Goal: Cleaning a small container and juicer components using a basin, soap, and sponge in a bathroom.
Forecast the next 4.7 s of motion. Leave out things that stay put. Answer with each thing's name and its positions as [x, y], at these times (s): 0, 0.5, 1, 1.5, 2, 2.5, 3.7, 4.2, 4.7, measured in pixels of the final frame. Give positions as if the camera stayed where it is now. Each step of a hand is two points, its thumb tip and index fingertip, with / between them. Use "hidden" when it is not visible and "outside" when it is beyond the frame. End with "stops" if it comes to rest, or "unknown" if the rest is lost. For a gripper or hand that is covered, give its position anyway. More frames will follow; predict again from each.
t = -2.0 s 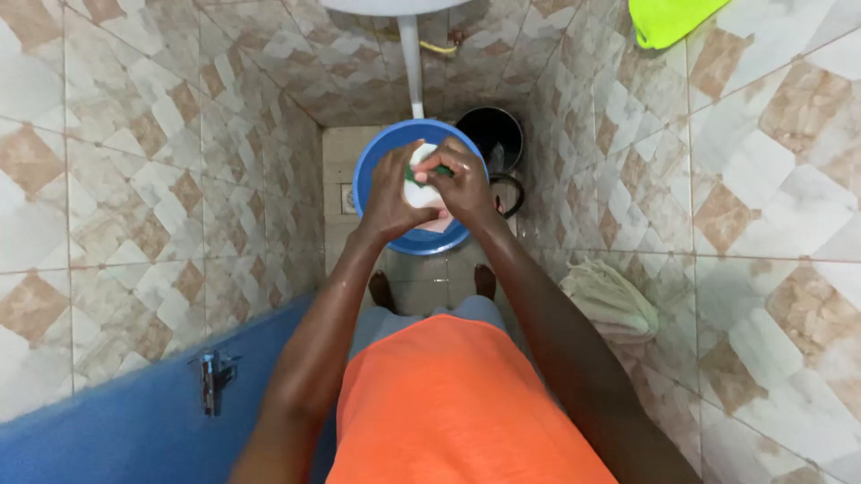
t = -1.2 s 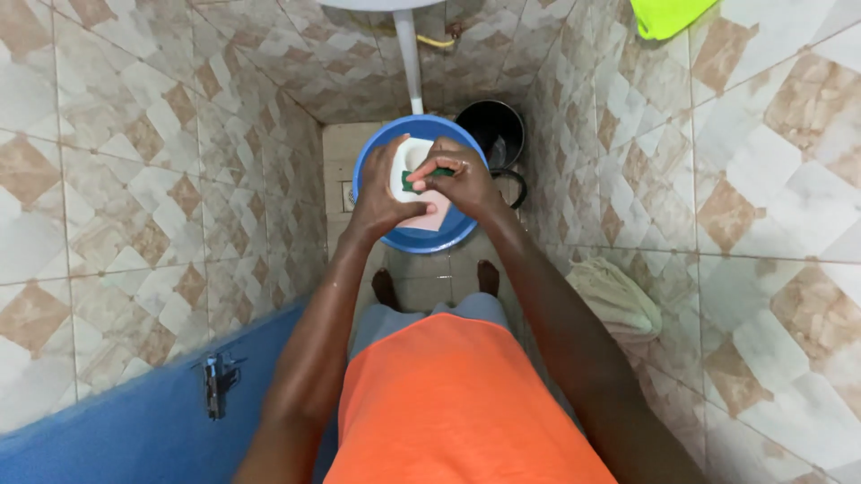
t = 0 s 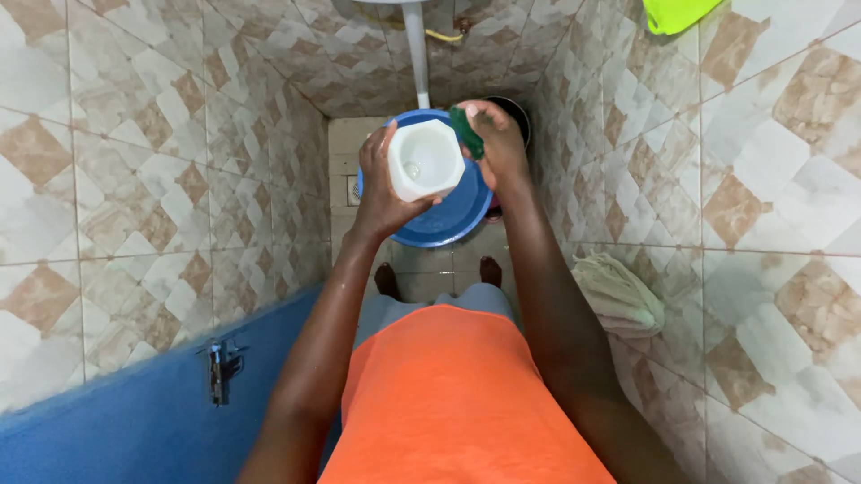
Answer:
white plastic container: [425, 160] [412, 160] [413, 162] [430, 188] [416, 162] [411, 152] [415, 137] [414, 139] [416, 148]
green scouring pad: [465, 132] [442, 132] [445, 139] [451, 144] [456, 156] [455, 174] [479, 137] [459, 153] [459, 149]
left hand: [446, 205]/[391, 125] [396, 153]/[383, 126] [405, 167]/[397, 135] [420, 185]/[418, 156] [402, 163]/[397, 135] [400, 153]/[391, 126] [400, 139]/[387, 105] [402, 142]/[392, 112] [404, 147]/[395, 120]
right hand: [470, 108]/[462, 108] [430, 138]/[426, 113] [427, 138]/[433, 125] [434, 139]/[441, 133] [440, 152]/[447, 144] [438, 168]/[446, 162] [467, 129]/[476, 122] [443, 144]/[456, 143] [444, 140]/[455, 139]

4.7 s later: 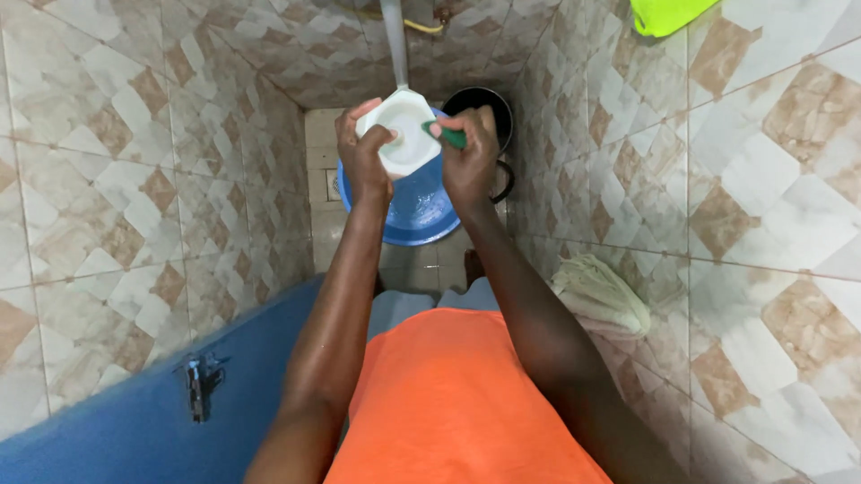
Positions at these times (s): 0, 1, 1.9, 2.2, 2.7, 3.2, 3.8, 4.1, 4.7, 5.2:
white plastic container: [401, 133] [388, 182] [395, 167] [412, 166] [408, 166] [411, 169] [407, 167] [428, 178] [419, 182] [422, 173]
green scouring pad: [447, 134] [417, 125] [395, 160] [414, 156] [443, 149] [414, 184] [412, 170] [471, 161] [448, 184] [469, 186]
left hand: [388, 133]/[377, 102] [371, 176]/[372, 179] [406, 188]/[373, 160] [413, 182]/[392, 156] [413, 184]/[388, 156] [417, 186]/[393, 164] [419, 180]/[389, 157] [417, 178]/[407, 171] [395, 173]/[385, 167] [422, 196]/[403, 163]
right hand: [431, 125]/[442, 124] [419, 121]/[424, 125] [403, 165]/[402, 154] [417, 193]/[420, 191] [436, 171]/[438, 149] [419, 177]/[420, 179] [414, 172]/[411, 164] [456, 183]/[466, 161] [439, 186]/[441, 176] [466, 182]/[470, 178]

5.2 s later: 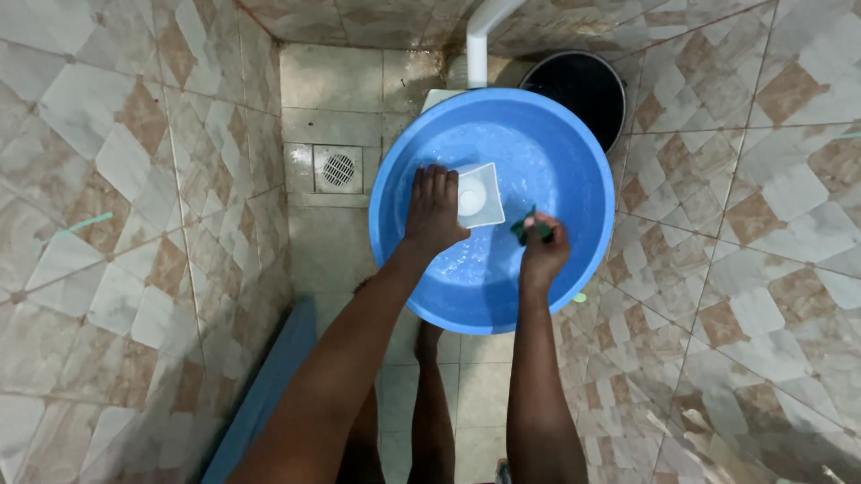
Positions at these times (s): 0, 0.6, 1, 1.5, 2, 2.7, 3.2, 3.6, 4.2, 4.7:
white plastic container: [475, 196] [475, 204] [471, 203] [472, 203] [461, 185] [447, 188] [438, 207] [449, 212] [450, 215] [441, 224]
green scouring pad: [529, 229] hidden hidden hidden hidden [461, 169] [464, 185] [505, 187] [496, 223] [464, 206]
left hand: [462, 226]/[452, 171] [458, 232]/[449, 180] [464, 235]/[446, 178] [459, 233]/[448, 178] [471, 217]/[427, 166] [444, 214]/[412, 176] [438, 196]/[415, 181] [443, 194]/[424, 176] [442, 193]/[432, 181] [422, 190]/[420, 184]
right hand: [527, 221]/[535, 217] [475, 180]/[486, 161] [482, 167]/[483, 160] [481, 176]/[485, 164] [453, 224]/[450, 205] [444, 210]/[445, 171] [441, 211]/[451, 194] [503, 204]/[504, 197] [489, 234]/[500, 226] [453, 206]/[463, 199]

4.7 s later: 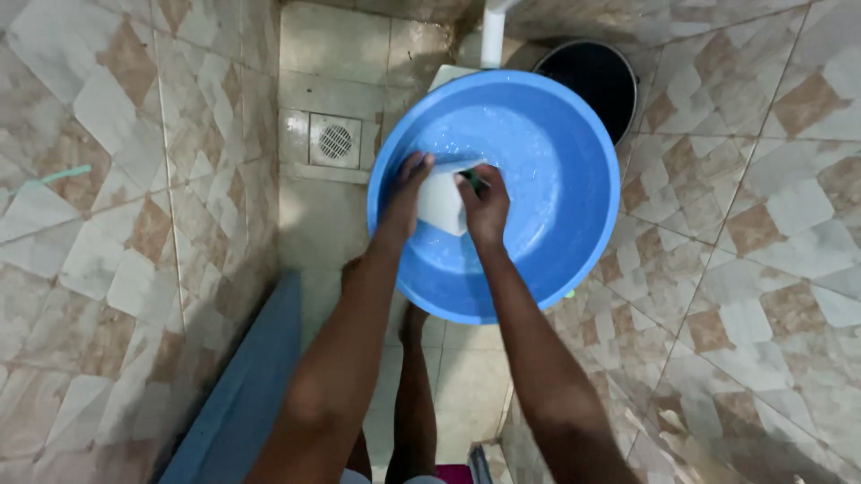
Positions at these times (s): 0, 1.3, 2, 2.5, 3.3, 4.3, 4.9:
white plastic container: [445, 196] [469, 221] [475, 226] [491, 218] [465, 179] [488, 181] [480, 200]
green scouring pad: [472, 179] hidden [461, 216] [481, 226] [538, 194] [486, 170] [483, 192]
left hand: [429, 160]/[425, 152] [456, 203]/[455, 196] [450, 230]/[439, 205] [472, 219]/[461, 186] [457, 210]/[406, 174] [470, 216]/[453, 169] [455, 200]/[453, 173]
right hand: [460, 178]/[471, 172] [451, 226]/[453, 202] [456, 235]/[455, 213] [481, 235]/[488, 228] [510, 201]/[524, 190] [467, 202]/[475, 175] [500, 206]/[491, 198]

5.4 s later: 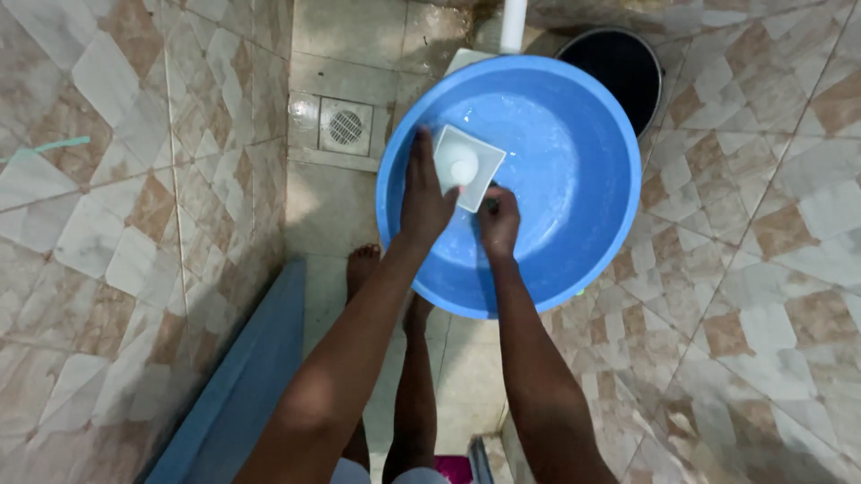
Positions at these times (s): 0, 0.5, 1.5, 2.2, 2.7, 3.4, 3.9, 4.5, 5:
white plastic container: [465, 168] [464, 152] [470, 158] [468, 157] [474, 165] [469, 163] [470, 158] [473, 152] [479, 161]
green scouring pad: [492, 200] [489, 184] [480, 149] [477, 144] [484, 156] [477, 170] [476, 148] [468, 159] [512, 192]
left hand: [462, 190]/[421, 129] [469, 201]/[429, 138] [461, 185]/[445, 137] [456, 184]/[450, 134] [451, 187]/[455, 140] [461, 203]/[453, 140] [469, 199]/[455, 134] [461, 187]/[452, 133] [441, 190]/[449, 171]
right hand: [486, 200]/[495, 187] [451, 177]/[442, 141] [460, 171]/[481, 141] [457, 184]/[474, 139] [463, 183]/[486, 158] [475, 186]/[479, 173] [481, 173]/[476, 150] [475, 174]/[475, 166] [524, 180]/[524, 181]

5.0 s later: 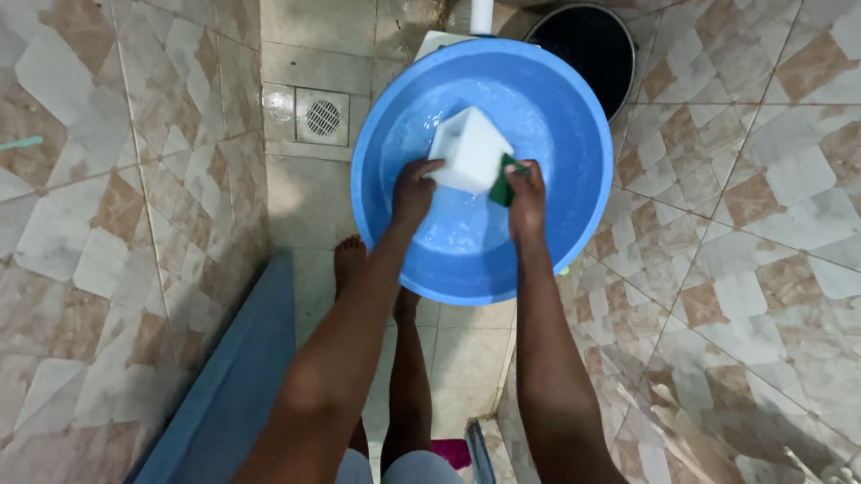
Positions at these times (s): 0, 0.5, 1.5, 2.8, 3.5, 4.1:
white plastic container: [470, 151] [458, 157] [456, 156] [463, 173] [459, 171] [449, 182]
green scouring pad: [504, 181] [526, 180] hidden [456, 142] [460, 137] [458, 169]
left hand: [432, 183]/[439, 163] [453, 167]/[409, 135] [459, 188]/[438, 133] [455, 197]/[448, 136] [444, 184]/[456, 127] [433, 173]/[447, 154]
right hand: [516, 168]/[516, 169] [517, 173]/[527, 168] [467, 151]/[476, 129] [446, 141]/[438, 107] [446, 137]/[441, 120] [457, 162]/[474, 126]

